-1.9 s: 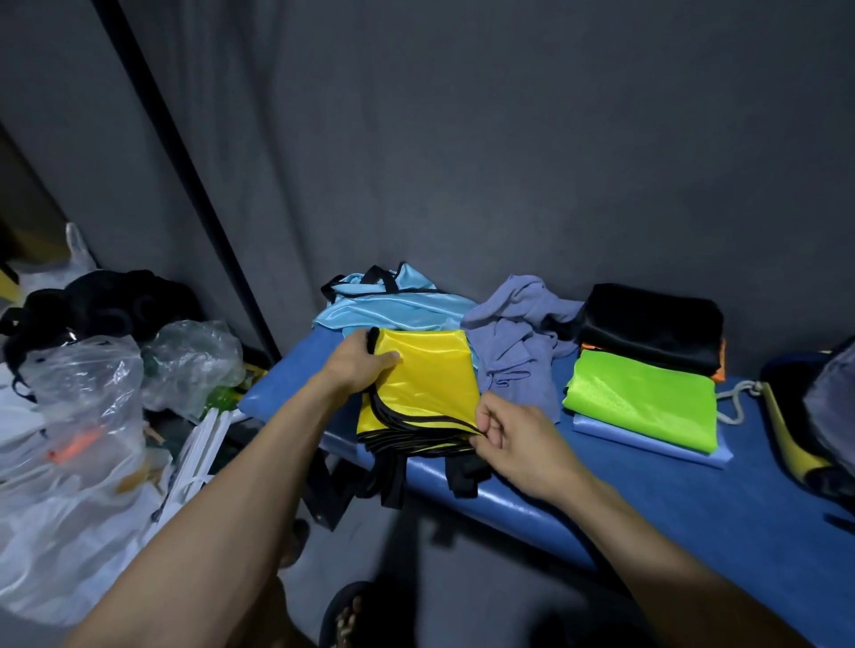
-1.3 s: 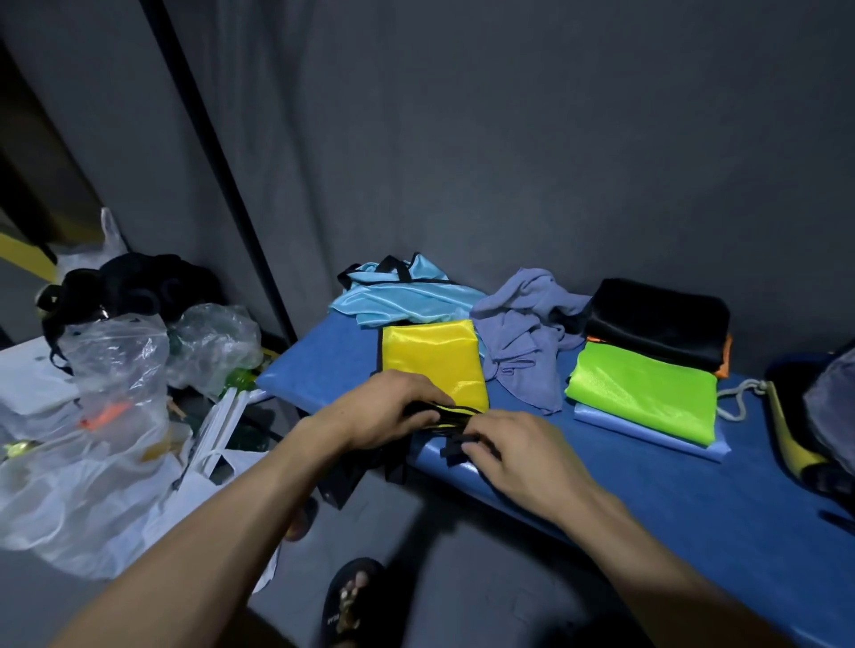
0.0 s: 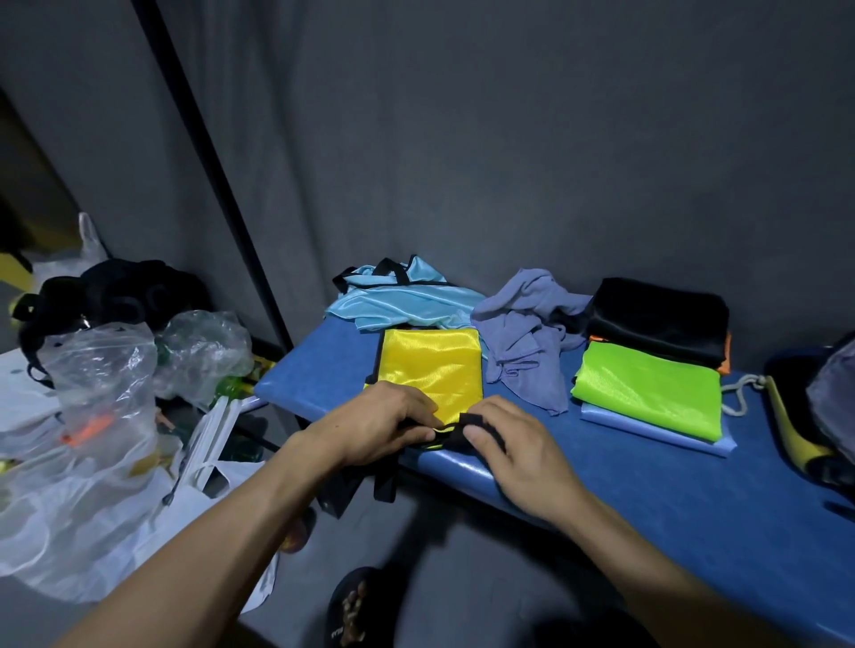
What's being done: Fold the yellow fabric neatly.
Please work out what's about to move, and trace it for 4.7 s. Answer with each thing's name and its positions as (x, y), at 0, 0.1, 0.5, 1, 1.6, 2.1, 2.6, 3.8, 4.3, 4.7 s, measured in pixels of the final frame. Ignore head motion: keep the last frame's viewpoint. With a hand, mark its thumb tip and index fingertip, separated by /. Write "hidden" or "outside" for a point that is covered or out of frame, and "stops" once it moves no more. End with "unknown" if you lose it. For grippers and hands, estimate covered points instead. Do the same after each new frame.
yellow fabric with black trim: (429, 382) (429, 382) (429, 380) (424, 385) (424, 387) (423, 387) (429, 383) (452, 418) (465, 411) (468, 403)
left hand: (436, 431)/(440, 425) (434, 432)/(442, 426) (437, 429)/(442, 422) (347, 426)/(341, 448) (383, 459)/(376, 457) (378, 500)/(393, 463) (393, 426)/(396, 422) (417, 413)/(394, 434) (436, 361)/(397, 388) (434, 347)/(409, 387)
right hand: (468, 424)/(472, 431) (468, 411)/(487, 431) (457, 413)/(463, 407) (452, 420)/(452, 427) (449, 424)/(445, 421) (449, 428)/(446, 426) (441, 456)/(451, 436) (484, 400)/(476, 406) (491, 376)/(509, 403) (499, 362)/(502, 385)

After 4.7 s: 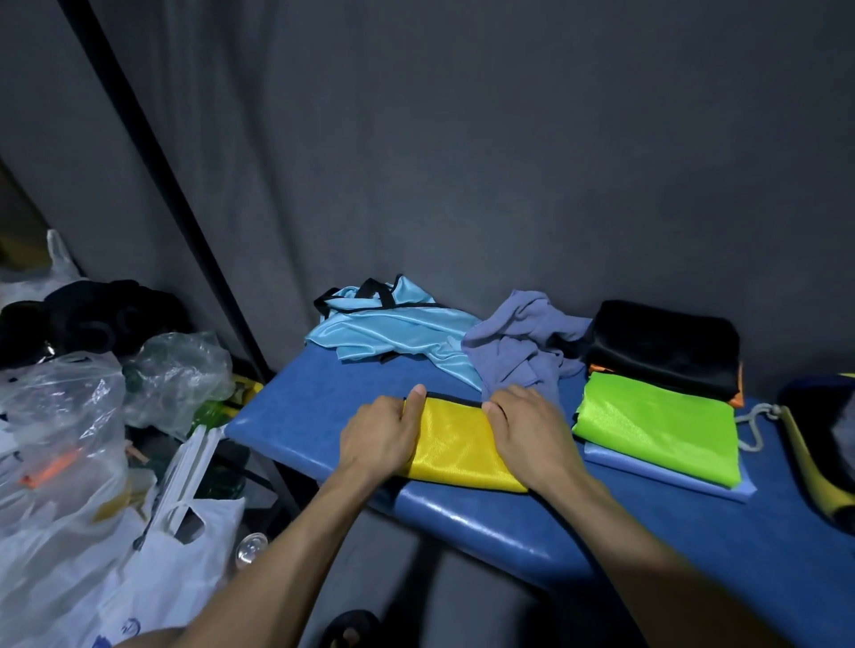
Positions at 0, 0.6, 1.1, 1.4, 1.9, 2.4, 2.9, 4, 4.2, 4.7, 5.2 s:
yellow fabric with black trim: (460, 445) (441, 446) (442, 447) (441, 449) (443, 448) (440, 449) (437, 449) (448, 440) stops
left hand: (421, 383)/(394, 430) (414, 391)/(398, 420) (404, 419)/(407, 429) (397, 431)/(397, 439) (396, 445)/(407, 446) (411, 443)/(404, 461) (408, 416)/(397, 437) (397, 399)/(394, 396) (396, 393)/(398, 402) (395, 386)/(387, 406) (396, 403)/(398, 411)
right hand: (492, 399)/(497, 422) (427, 396)/(430, 401) (429, 390)/(434, 401) (425, 389)/(437, 402) (432, 384)/(436, 397) (427, 383)/(434, 397) (425, 386)/(433, 400) (471, 392)/(486, 404) (471, 393)/(485, 408) stops

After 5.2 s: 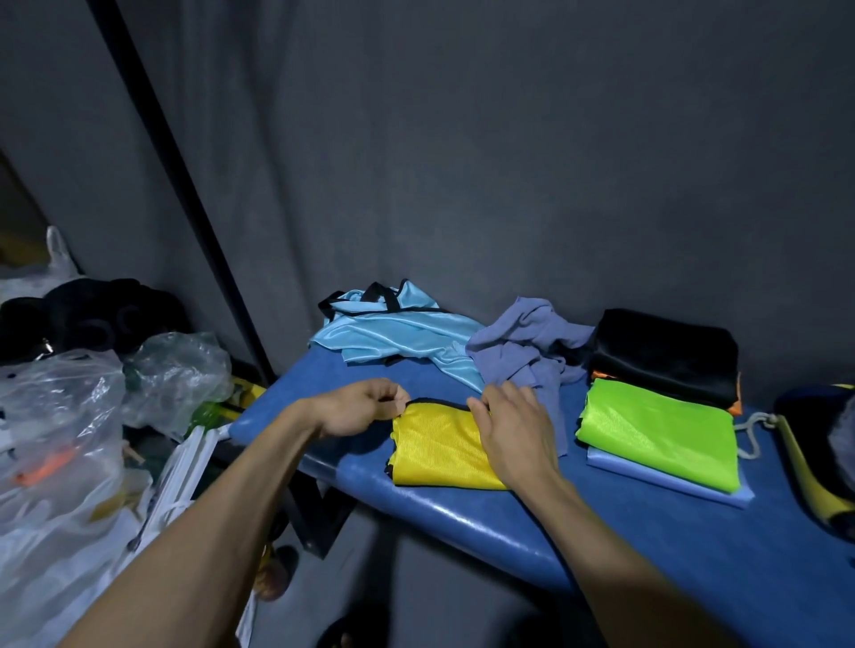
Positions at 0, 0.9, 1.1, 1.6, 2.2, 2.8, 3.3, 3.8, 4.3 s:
yellow fabric with black trim: (452, 445) (450, 443) (456, 440) (461, 444) (459, 446) (462, 451) (464, 451) (480, 448) (517, 437)
left hand: (403, 406)/(404, 413) (416, 397)/(394, 439) (404, 396)/(401, 432) (398, 406)/(398, 437) (401, 404)/(399, 419) (401, 402)/(398, 434) (410, 413)/(406, 437) (425, 419)/(431, 438) (461, 404)/(475, 412)
right hand: (476, 397)/(489, 416) (476, 408)/(494, 416) (500, 389)/(512, 404) (504, 397)/(513, 426) (513, 418)/(508, 426) (507, 403)/(528, 442) (495, 407)/(513, 417) (508, 396)/(527, 407) (558, 389)/(577, 398)

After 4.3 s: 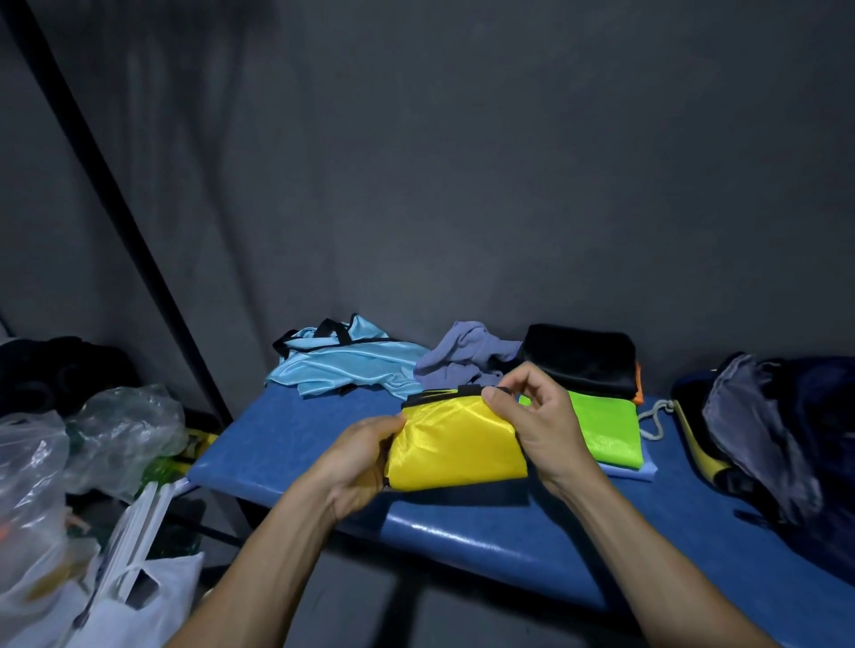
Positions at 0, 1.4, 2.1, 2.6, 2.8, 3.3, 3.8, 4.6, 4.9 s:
yellow fabric with black trim: (456, 441) (556, 413) (554, 411) (561, 417) (561, 418) (563, 417) (565, 417) (574, 418) (578, 423)
left hand: (407, 419)/(421, 425) (546, 362)/(530, 368) (535, 361)/(537, 377) (517, 406)/(521, 407) (520, 408)/(524, 407) (518, 419)/(526, 413) (527, 387)/(511, 411) (578, 404)/(567, 385) (574, 413)/(568, 391)
right hand: (483, 394)/(498, 400) (570, 375)/(579, 385) (575, 370)/(583, 385) (537, 373)/(535, 371) (534, 369)/(541, 377) (541, 361)/(546, 373) (538, 370)/(544, 375) (580, 396)/(582, 388) (590, 424)/(594, 403)

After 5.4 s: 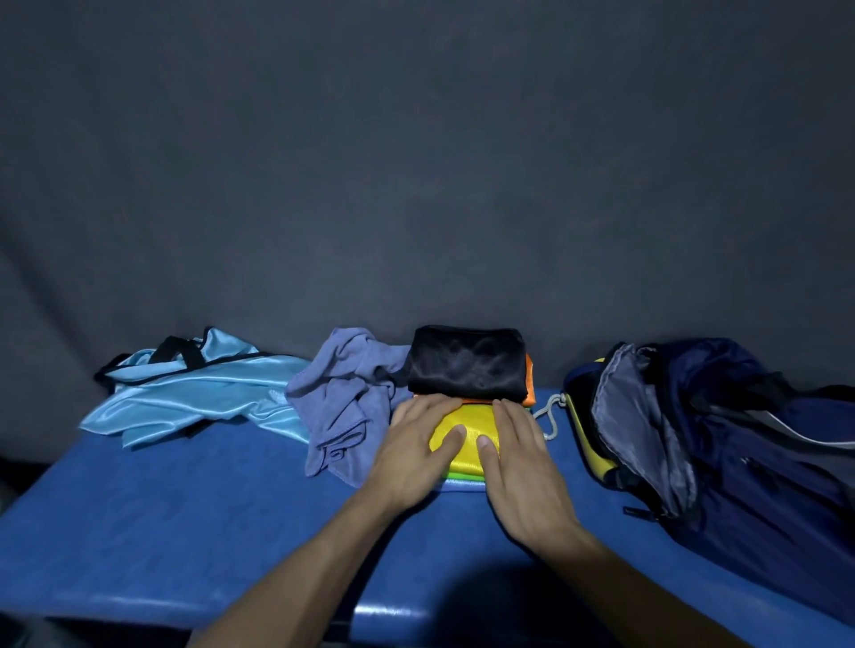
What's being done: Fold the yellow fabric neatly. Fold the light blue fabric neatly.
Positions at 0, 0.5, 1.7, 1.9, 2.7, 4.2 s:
light blue fabric with black trim: (196, 390) (196, 390) (202, 384) (189, 391) (193, 489) (172, 548)
left hand: (461, 425)/(461, 400) (459, 435)/(459, 410) (245, 413)/(243, 389) (173, 389)/(180, 399) (179, 403)/(158, 390) outside/(2, 221)
right hand: (484, 436)/(496, 397) (482, 438)/(497, 410) (346, 496)/(321, 452) (327, 496)/(327, 475) (302, 401)/(258, 390) (348, 312)/(346, 303)

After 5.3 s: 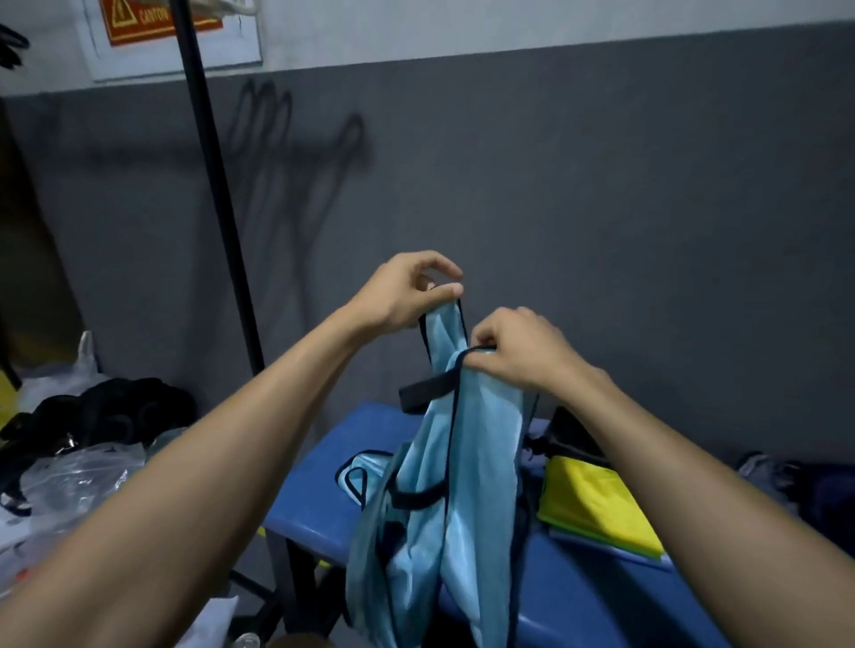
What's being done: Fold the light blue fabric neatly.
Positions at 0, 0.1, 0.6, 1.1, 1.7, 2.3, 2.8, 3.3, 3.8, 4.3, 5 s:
light blue fabric with black trim: (448, 481) (456, 467) (486, 454) (483, 465) (456, 450) (481, 460) (469, 460) (454, 438) (487, 436) (445, 462) (445, 436)
left hand: (461, 284)/(459, 280) (461, 284)/(467, 275) (509, 307)/(494, 322) (462, 309)/(466, 302) (497, 214)/(501, 212) (498, 243)/(490, 255) (397, 150)/(391, 178) (396, 211)/(401, 212) (389, 263)/(383, 291) (352, 272)/(369, 265) (321, 222)/(326, 233)
right hand: (460, 360)/(487, 367) (459, 325)/(508, 335) (492, 303)/(524, 305) (552, 295)/(547, 294) (475, 256)/(475, 253) (468, 215)/(505, 240) (482, 336)/(524, 346) (568, 323)/(561, 338) (576, 250)/(589, 285) (577, 345)/(576, 354) (623, 338)/(633, 352)

